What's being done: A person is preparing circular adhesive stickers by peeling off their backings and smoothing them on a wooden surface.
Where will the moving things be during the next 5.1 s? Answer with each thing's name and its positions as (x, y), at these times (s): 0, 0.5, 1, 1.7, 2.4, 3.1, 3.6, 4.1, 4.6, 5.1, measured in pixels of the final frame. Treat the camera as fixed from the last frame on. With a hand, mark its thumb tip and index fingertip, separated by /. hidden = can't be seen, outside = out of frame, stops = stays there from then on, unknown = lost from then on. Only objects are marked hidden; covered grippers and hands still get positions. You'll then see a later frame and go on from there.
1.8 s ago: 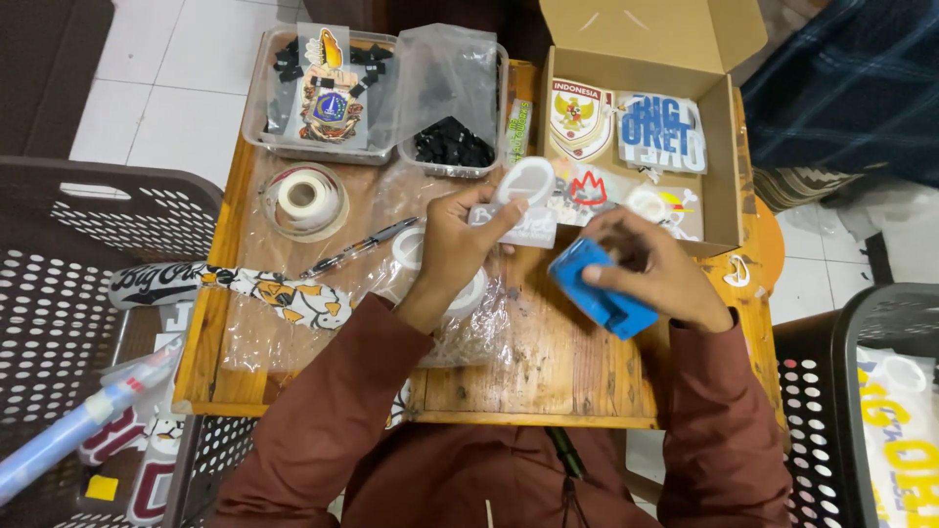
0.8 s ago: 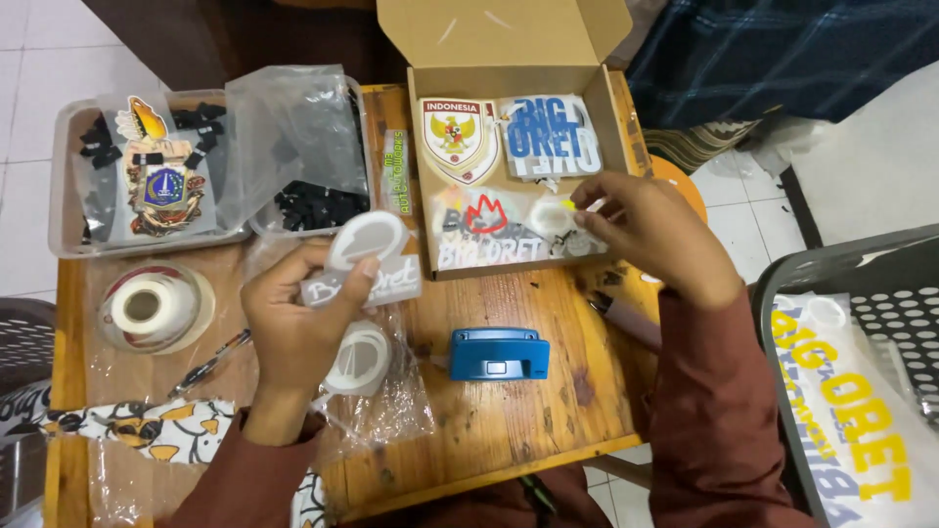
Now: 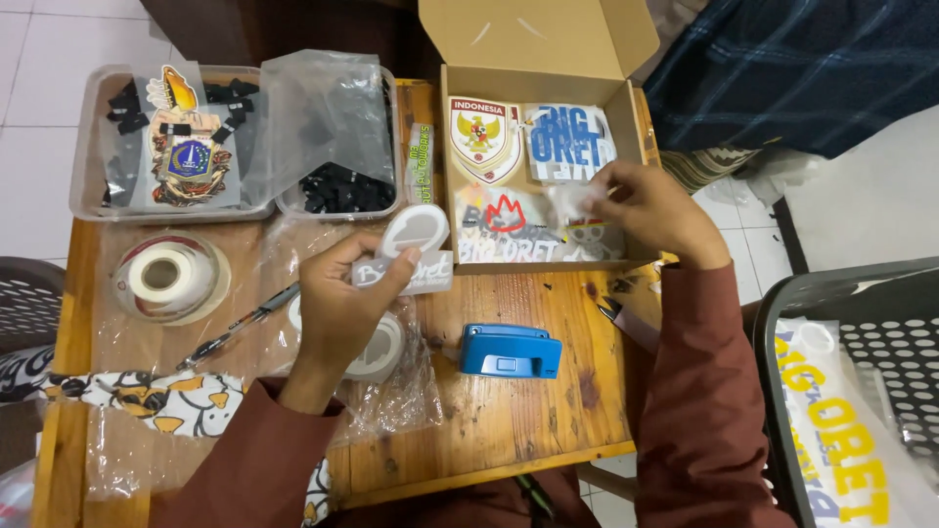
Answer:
white Big Oret lettering sticker with round logo sticker: (411, 251) (423, 249) (318, 205) (338, 211) (365, 221) (372, 223) (375, 226) (388, 234) (397, 234) (459, 265)
small white round logo sticker: (574, 199) (601, 184) (520, 220) (530, 233) (537, 234) (563, 221) (563, 223) (564, 221) (558, 234) (558, 234)
left hand: (413, 253)/(408, 256) (423, 257)/(423, 249) (328, 219)/(329, 202) (345, 220)/(350, 209) (370, 226)/(368, 225) (378, 231)/(372, 230) (382, 232)/(376, 232) (388, 237)/(389, 244) (399, 239)/(398, 240) (468, 278)/(456, 289)
right hand: (591, 205)/(591, 195) (585, 206)/(605, 156) (554, 239)/(542, 228) (535, 232)/(551, 202) (533, 236)/(547, 209) (555, 227)/(561, 202) (571, 223)/(562, 196) (576, 228)/(569, 196) (623, 182)/(615, 179) (485, 286)/(485, 271)

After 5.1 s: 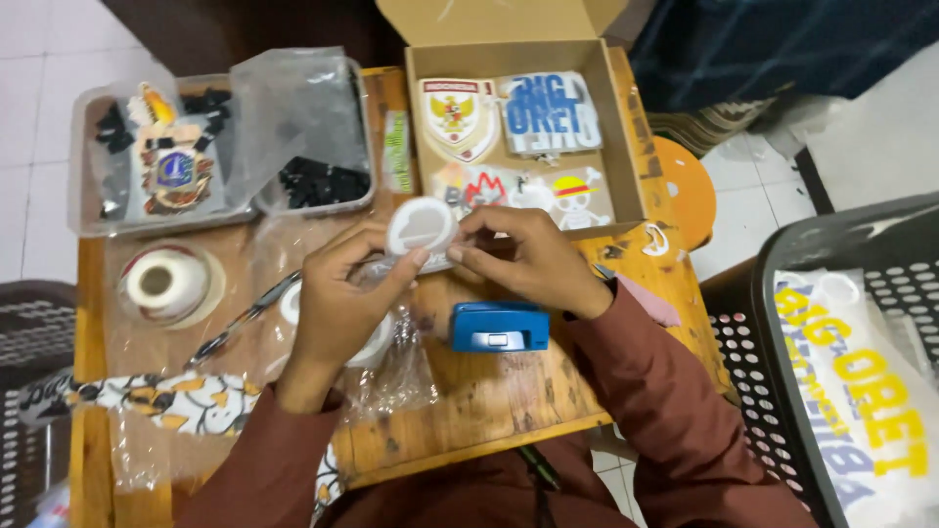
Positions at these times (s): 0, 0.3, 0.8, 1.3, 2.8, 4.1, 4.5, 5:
white Big Oret lettering sticker with round logo sticker: (421, 236) (465, 208) (553, 97) (559, 113) (464, 98) (448, 113) stops
white ring sticker on translucent backing: (295, 302) (295, 302) (295, 302) (295, 302) hidden (280, 289) (392, 256) (424, 249)
white ring sticker on translucent backing: (370, 339) (370, 339) (370, 339) (370, 339) (370, 339) (361, 316) (431, 217) (438, 228)
left hand: (427, 246)/(417, 259) (455, 229)/(452, 214) (546, 108)/(548, 106) (548, 118)/(543, 93) (383, 226)/(393, 203) (304, 304)/(289, 268) (382, 250)/(398, 236) (409, 258)/(403, 216)
right hand: (453, 255)/(451, 241) (494, 226)/(492, 211) (710, 96)/(708, 96) (641, 117)/(641, 118) (469, 96)/(483, 96) (379, 335)/(377, 314) (442, 244)/(437, 223) (442, 236)/(432, 220)

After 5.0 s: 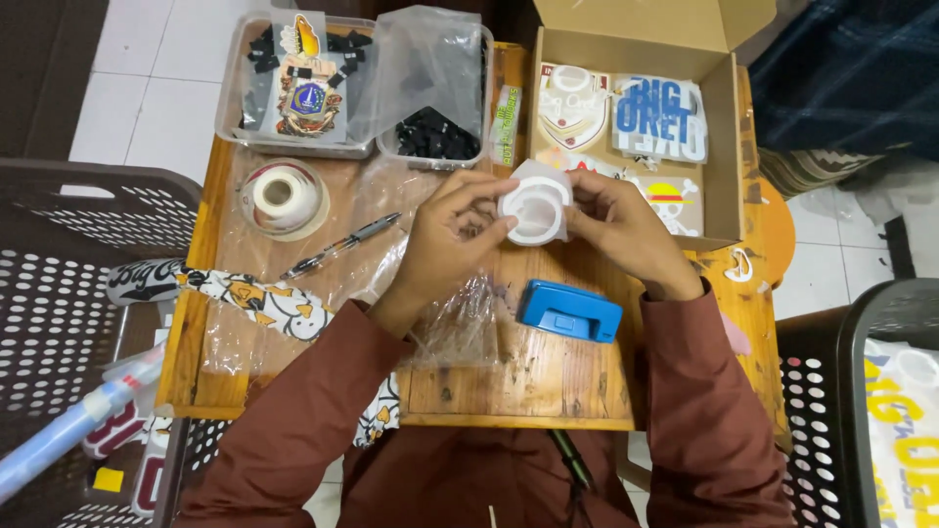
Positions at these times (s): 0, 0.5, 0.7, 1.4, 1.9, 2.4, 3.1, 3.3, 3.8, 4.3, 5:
white ring sticker on translucent backing: (531, 214) (529, 181) (512, 164) (527, 159) (527, 174) (538, 179) (536, 181) (525, 167) stops
white ring sticker on translucent backing: (543, 199) (550, 182) (584, 157) (542, 187) (546, 189) (546, 190) (545, 190) (593, 151) (556, 167) (546, 171) (558, 171)
left hand: (510, 221)/(515, 181) (512, 173)/(514, 158) (492, 161)/(495, 149) (530, 219)/(527, 180) (503, 180)/(495, 143) (508, 190)/(505, 151) (513, 194)/(506, 149) (502, 186)/(492, 144) stops
right hand: (545, 209)/(538, 191) (559, 189)/(567, 151) (594, 161)/(620, 113) (566, 178)/(561, 182) (568, 182)/(564, 182) (565, 176)/(568, 179) (569, 175)/(569, 177) (611, 151)/(598, 143) (571, 174)/(594, 132) (557, 181)/(587, 139) (595, 160)/(600, 142)

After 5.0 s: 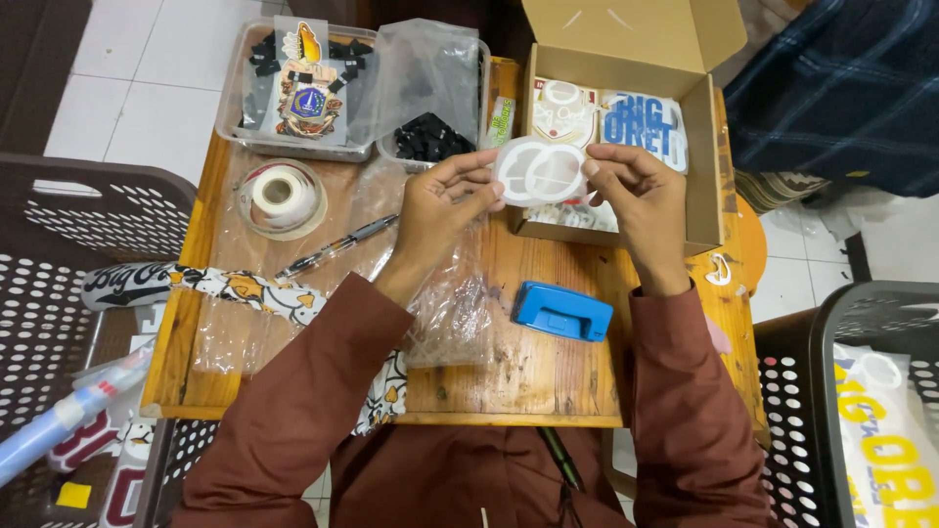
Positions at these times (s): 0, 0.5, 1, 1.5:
white ring sticker on translucent backing: (556, 173) (597, 126) (563, 130) (580, 125)
right hand: (587, 167)/(592, 151) (607, 155)/(616, 126) (565, 181)/(588, 129) (585, 161)/(596, 131)

